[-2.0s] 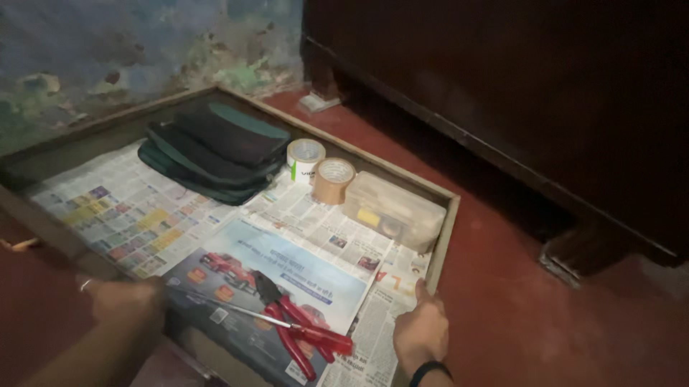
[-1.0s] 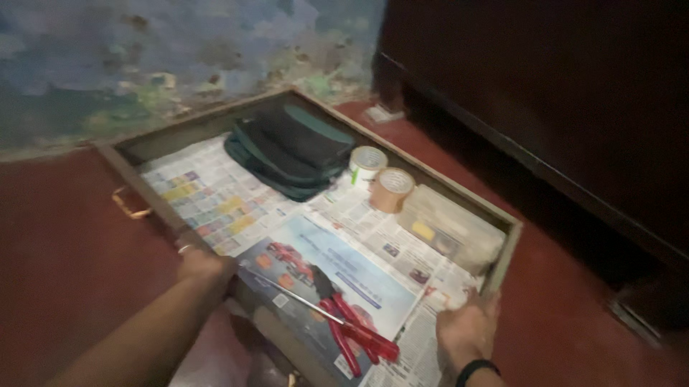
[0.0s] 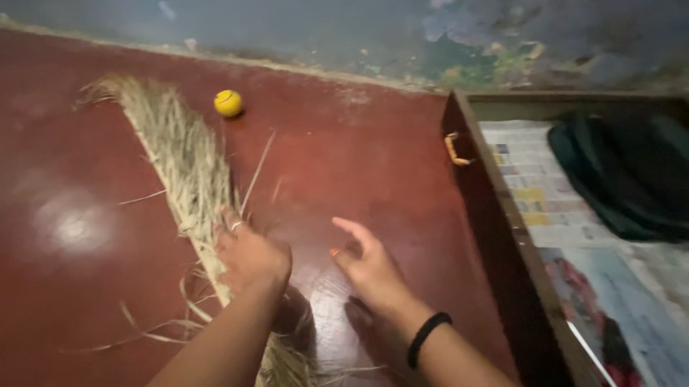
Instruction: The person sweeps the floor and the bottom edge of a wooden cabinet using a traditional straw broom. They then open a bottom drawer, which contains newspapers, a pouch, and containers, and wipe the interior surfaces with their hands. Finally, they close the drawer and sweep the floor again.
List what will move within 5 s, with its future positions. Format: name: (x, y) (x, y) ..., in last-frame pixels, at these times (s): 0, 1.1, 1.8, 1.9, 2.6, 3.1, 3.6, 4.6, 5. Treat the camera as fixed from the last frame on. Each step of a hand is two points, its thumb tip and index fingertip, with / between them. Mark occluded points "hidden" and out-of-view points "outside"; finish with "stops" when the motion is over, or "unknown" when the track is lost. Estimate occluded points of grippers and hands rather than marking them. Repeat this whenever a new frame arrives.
wooden drawer lined with newspaper: (592, 242) (592, 242) (592, 242) (592, 242) (592, 242) (592, 242) (592, 242) outside outside
straw broom: (205, 220) (256, 200) (497, 187) (569, 202) outside hidden hidden hidden outside
left hand: (275, 233)/(216, 206) (309, 239)/(275, 238) (564, 257)/(505, 237) (626, 272)/(558, 253) outside outside unknown
right hand: (334, 254)/(337, 222) (336, 254)/(331, 269) (679, 334)/(641, 316) outside outside unknown

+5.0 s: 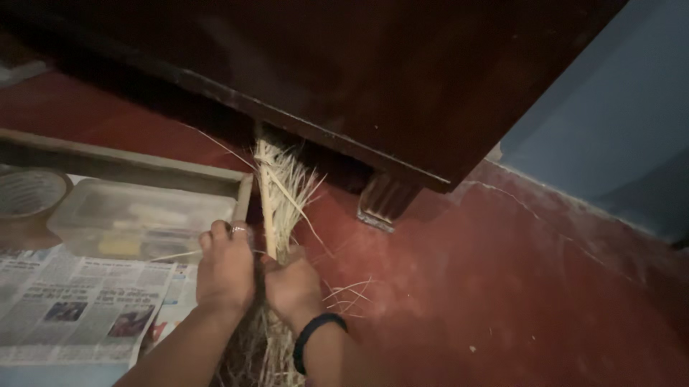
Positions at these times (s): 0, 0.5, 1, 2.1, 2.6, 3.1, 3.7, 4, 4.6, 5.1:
wooden drawer lined with newspaper: (102, 269) (86, 271) (54, 279) (76, 256) stops
straw broom: (280, 188) (269, 178) (304, 186) (284, 183) (322, 172) (314, 176) (275, 160) (283, 164) (251, 142) (220, 144)
left hand: (242, 256)/(239, 225) (244, 275)/(241, 244) (252, 264)/(243, 232) (277, 208)/(273, 203) (296, 165)/(296, 173) (307, 203)/(258, 216) (283, 198)/(298, 215) (276, 197)/(296, 214) (252, 159)/(272, 167) (250, 177)/(276, 188)
right hand: (266, 256)/(283, 252) (265, 252)/(290, 252) (294, 254)/(315, 257) (287, 243)/(289, 255) (320, 195)/(307, 216) (291, 207)/(289, 219) (282, 196)/(282, 206) (276, 205)/(281, 211) (256, 171)/(256, 173) (250, 183)/(247, 194)

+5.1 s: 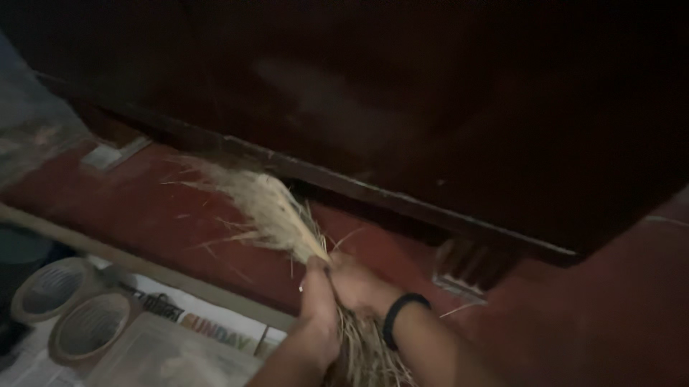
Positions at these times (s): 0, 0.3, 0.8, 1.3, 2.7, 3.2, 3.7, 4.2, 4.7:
straw broom: (282, 215) (304, 226) (249, 269) (226, 298) (303, 267) (409, 303) (378, 282) (378, 291) (397, 284)
left hand: (316, 260)/(348, 268) (348, 261)/(366, 277) (288, 285)/(305, 294) (282, 315)/(307, 318) (318, 321)/(343, 325) (334, 315)/(338, 307) (345, 319)/(348, 313) (356, 320)/(400, 341) (337, 318)/(371, 322)
right hand: (315, 265)/(312, 277) (359, 284)/(348, 283) (354, 360)/(359, 345) outside/(370, 382) (330, 380)/(329, 359) outside/(421, 386) outside/(439, 378) outside (397, 379)/(415, 375)

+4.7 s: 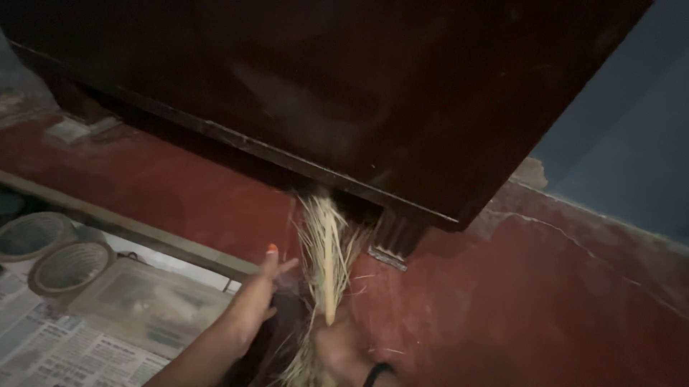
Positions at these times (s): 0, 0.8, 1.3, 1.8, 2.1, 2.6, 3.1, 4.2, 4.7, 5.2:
wooden drawer lined with newspaper: (97, 301) (97, 301) (97, 301) (97, 301) (97, 301) (97, 301) outside outside outside outside
straw broom: (325, 242) (241, 205) (242, 191) (216, 210) (234, 220) (227, 222) (201, 216) (97, 214) (115, 228) (101, 236)
left hand: (268, 247)/(298, 260) (235, 231)/(253, 227) (218, 249)/(245, 250) (225, 242)/(237, 255) (226, 242)/(250, 255) (236, 217)/(257, 228) (234, 327)/(231, 316) outside outside outside
right hand: (319, 309)/(335, 310) (270, 256)/(273, 259) (243, 218)/(256, 218) (276, 258)/(285, 255) (276, 285)/(287, 287) (302, 287)/(311, 278) (283, 279)/(291, 269) (155, 262)/(180, 243) (152, 284)/(177, 252) (157, 286)/(175, 269)

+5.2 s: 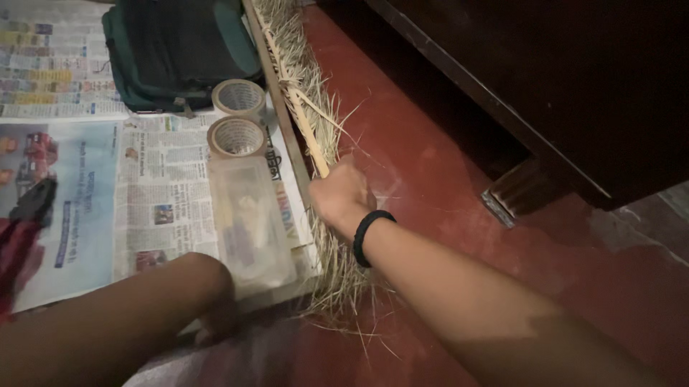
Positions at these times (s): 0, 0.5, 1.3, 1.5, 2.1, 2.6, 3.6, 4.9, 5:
wooden drawer lined with newspaper: (124, 161) (230, 93) stops
straw broom: (305, 113) (374, 116) (401, 109) (383, 118) (399, 89) (400, 135) (498, 193) (457, 141) (446, 137)
left hand: (196, 338)/(212, 337) (291, 220)/(293, 210) (351, 175)/(346, 164) (369, 182)/(365, 175) (341, 173)/(342, 168) (339, 178)/(345, 174) (457, 231)/(453, 251) (401, 178)/(421, 206) (400, 179)/(419, 201)
right hand: (319, 182)/(337, 176) (390, 192)/(406, 179) (414, 184)/(416, 184) (415, 199)/(419, 197) (407, 195)/(426, 174) (428, 243)/(438, 226) (471, 246)/(502, 246) (437, 169)/(429, 188) (429, 164)/(415, 182)

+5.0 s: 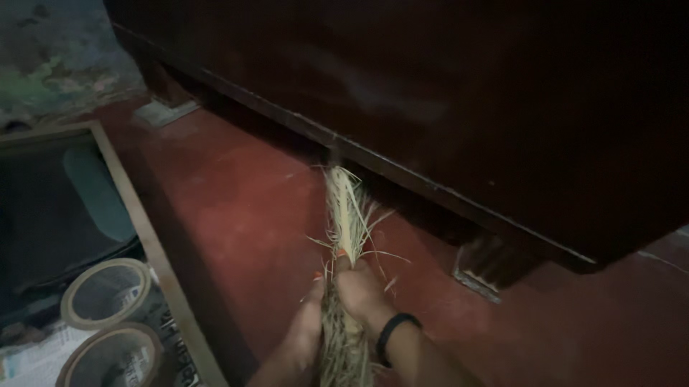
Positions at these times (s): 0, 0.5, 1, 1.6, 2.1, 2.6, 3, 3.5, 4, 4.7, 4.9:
straw broom: (347, 215) (326, 210) (258, 202) (223, 205) (263, 214) (299, 215) (387, 256) (344, 234) (255, 195) (232, 197) (205, 201)
left hand: (320, 279)/(351, 293) (335, 273)/(346, 286) (320, 289)/(331, 298) (310, 300)/(312, 304) (314, 306)/(311, 300) (321, 301)/(317, 286) (362, 327)/(367, 321) (341, 284)/(344, 297) (331, 295)/(321, 283) (304, 259)/(320, 263) (271, 241)/(278, 257)
right hand: (343, 253)/(338, 272) (354, 292)/(341, 300) (314, 300)/(313, 305) (309, 298)/(298, 300) (326, 302)/(313, 307) (338, 299)/(328, 305) (347, 298)/(337, 306) (331, 306)/(311, 321) (324, 297)/(317, 290) (313, 291)/(298, 293) (274, 268)/(263, 297)

